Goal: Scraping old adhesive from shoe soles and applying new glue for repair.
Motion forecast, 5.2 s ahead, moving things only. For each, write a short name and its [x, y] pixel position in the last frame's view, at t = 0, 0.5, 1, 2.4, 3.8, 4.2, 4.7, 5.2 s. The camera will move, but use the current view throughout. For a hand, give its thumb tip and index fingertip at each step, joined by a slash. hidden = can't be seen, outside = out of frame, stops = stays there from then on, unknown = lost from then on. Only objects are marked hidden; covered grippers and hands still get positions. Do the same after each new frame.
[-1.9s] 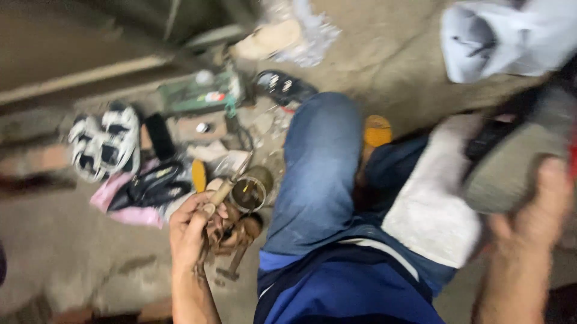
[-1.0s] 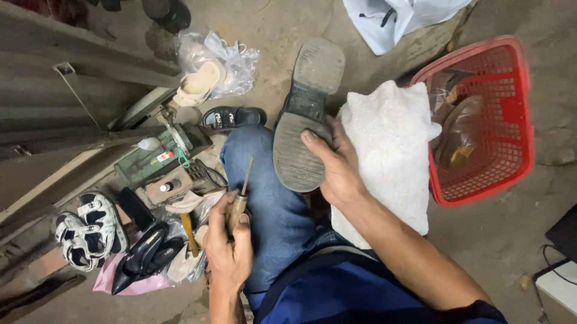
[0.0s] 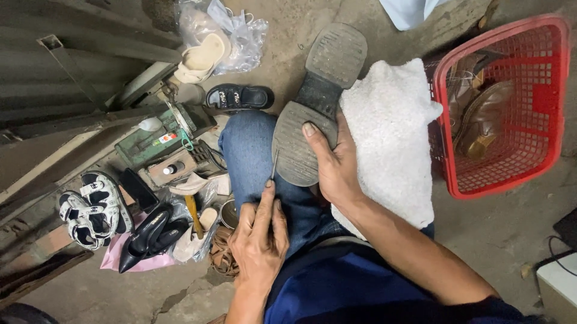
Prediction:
black sandal with worn grey sole: [318, 103] [322, 102] [317, 119] [341, 97] [327, 107] [326, 109] [321, 117] [329, 118]
wooden-handled awl tool: [271, 178] [275, 179] hidden [238, 222] [272, 190] [236, 227] [265, 191] [283, 183]
left hand: [275, 204]/[269, 185] [276, 206]/[272, 186] [247, 214]/[237, 199] [237, 230]/[232, 234] [270, 209]/[263, 190] [233, 246]/[232, 229] [265, 222]/[260, 199] [285, 211]/[279, 191]
right hand: [308, 127]/[317, 102] [311, 125]/[317, 103] [312, 118]/[336, 96] [331, 123]/[341, 104] [325, 133]/[338, 98] [351, 122]/[321, 130] [323, 137]/[320, 119] [322, 140]/[334, 111]

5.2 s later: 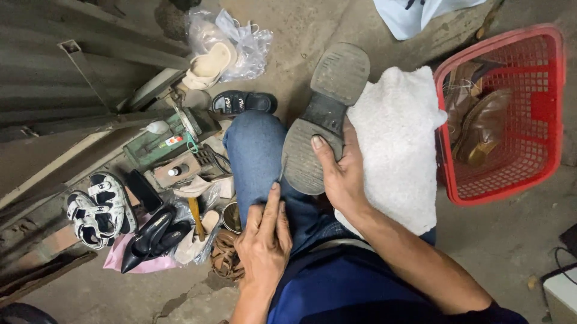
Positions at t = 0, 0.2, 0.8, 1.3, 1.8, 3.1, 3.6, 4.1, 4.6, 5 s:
black sandal with worn grey sole: [325, 117] [322, 117] [321, 115] [321, 110] [317, 111] [317, 111] [315, 113] [311, 109] stops
wooden-handled awl tool: [279, 180] [281, 178] [279, 183] [278, 174] [276, 177] [271, 200] [274, 176] [274, 154] [272, 160] [274, 151]
left hand: [281, 207]/[275, 187] [283, 210]/[278, 189] [280, 214]/[277, 194] [278, 203]/[277, 184] [277, 205]/[275, 187] [268, 228]/[269, 207] [272, 204]/[271, 185] [272, 180]/[275, 160] [268, 186]/[269, 167] [268, 177]/[270, 158]
right hand: [317, 138]/[329, 111] [316, 136]/[327, 109] [311, 139]/[317, 114] [310, 135]/[315, 112] [307, 135]/[312, 113] [308, 133]/[315, 111] [305, 136]/[312, 111] [296, 134]/[309, 109] stops

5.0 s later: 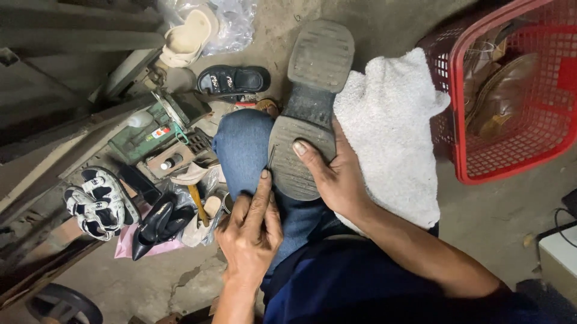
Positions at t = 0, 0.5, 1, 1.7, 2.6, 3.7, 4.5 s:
black sandal with worn grey sole: [310, 108] [307, 108] [311, 106] [310, 109] [311, 103] [268, 135] [349, 126]
wooden-handled awl tool: [270, 164] [262, 162] [270, 164] [264, 174] [270, 145] hidden hidden
left hand: [265, 192]/[266, 174] [259, 194]/[260, 174] [268, 195]/[266, 176] [263, 205]/[269, 182] [267, 179]/[269, 153] [232, 214]/[236, 192] [304, 202]/[289, 162]
right hand: [298, 145]/[305, 114] [298, 144]/[308, 108] [299, 144]/[308, 113] [297, 141]/[307, 113] [299, 138]/[307, 107] [338, 253]/[316, 180] [328, 238]/[316, 231]

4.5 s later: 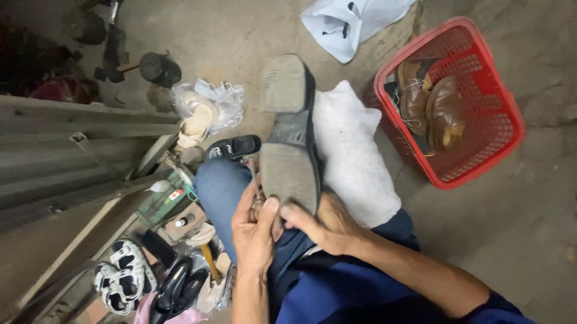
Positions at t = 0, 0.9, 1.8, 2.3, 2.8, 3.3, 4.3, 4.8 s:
black sandal with worn grey sole: [290, 133] [271, 137] [269, 135] [278, 125] [273, 124] [277, 122] [274, 105] [250, 147]
wooden-handled awl tool: hidden [279, 207] [285, 200] [287, 191] [288, 182] [287, 185] [222, 214] [188, 230]
left hand: [274, 199]/[262, 176] [285, 237]/[276, 214] [291, 231]/[281, 207] [284, 194]/[281, 178] [292, 212]/[285, 189] [293, 213]/[291, 192] [283, 153]/[279, 140] [192, 244]/[193, 236]
right hand: [285, 210]/[284, 218] [269, 184]/[288, 200] [269, 184]/[283, 197] [279, 177]/[278, 182] [271, 174]/[285, 185] [275, 178]/[279, 183] [281, 177]/[284, 183] [273, 209]/[300, 212]

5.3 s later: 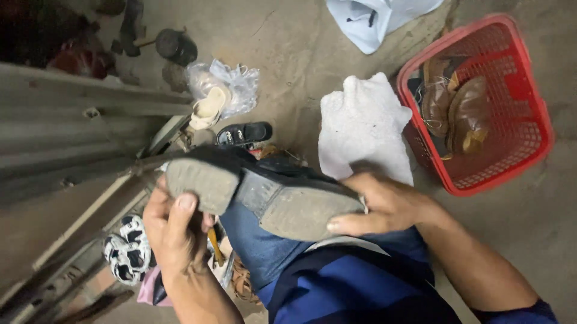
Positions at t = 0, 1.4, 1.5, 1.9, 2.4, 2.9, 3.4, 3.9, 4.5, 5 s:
black sandal with worn grey sole: [263, 193] [274, 175] [277, 175] [305, 167] [292, 174] [298, 146] [297, 153] [330, 136] [343, 134] [309, 139]
wooden-handled awl tool: hidden [191, 216] [193, 216] [192, 201] [190, 181] [257, 252] hidden hidden hidden hidden
flat steel knife: hidden hidden hidden hidden hidden hidden hidden hidden [172, 242] [210, 228]
left hand: [188, 198]/[188, 175] [222, 225]/[211, 193] [224, 222]/[211, 186] [232, 206]/[235, 177] [187, 187]/[197, 158] [261, 260]/[262, 268] [264, 248]/[264, 259] [240, 254]/[238, 257] [138, 221]/[153, 218] [189, 222]/[206, 223]
right hand: [334, 225]/[348, 214] [342, 158]/[350, 158] [343, 153]/[349, 155] [380, 135]/[377, 111] [298, 200]/[295, 185] [294, 165]/[302, 143] [290, 173]/[299, 144] [326, 150]/[325, 138] [344, 139]/[329, 131] [298, 147]/[292, 141]

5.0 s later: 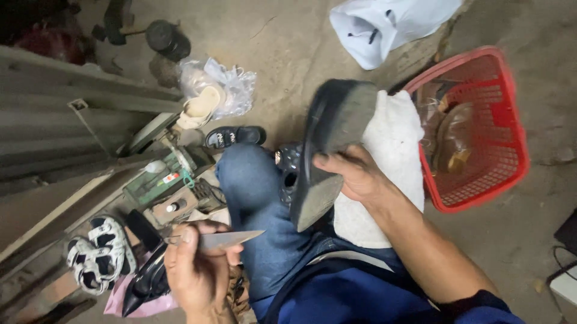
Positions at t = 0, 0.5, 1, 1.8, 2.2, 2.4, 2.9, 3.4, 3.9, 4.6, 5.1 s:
black sandal with worn grey sole: [326, 151] [289, 142] [289, 137] [282, 131] [282, 129] [281, 131] [281, 135] [282, 137] [284, 139] [296, 135] [311, 135]
flat steel knife: [216, 239] [261, 194] [229, 199] [228, 186] [227, 177] [228, 173] [236, 194] [239, 214] [245, 232] [261, 237] hidden
left hand: [193, 233]/[212, 234] [268, 208]/[264, 198] [236, 191]/[242, 183] [242, 163]/[248, 158] [243, 153]/[250, 150] [249, 152]/[252, 150] [254, 174]/[254, 164] [255, 194]/[252, 181] [257, 209]/[254, 196] [270, 221]/[259, 209] [282, 229]/[276, 218]
right hand: [316, 159]/[307, 151] [278, 146]/[276, 141] [277, 138]/[274, 128] [272, 128]/[272, 119] [270, 125]/[273, 118] [271, 127]/[272, 117] [274, 130]/[275, 120] [275, 131]/[278, 117] [277, 133]/[280, 119] [293, 128]/[293, 126] [311, 121]/[294, 123]

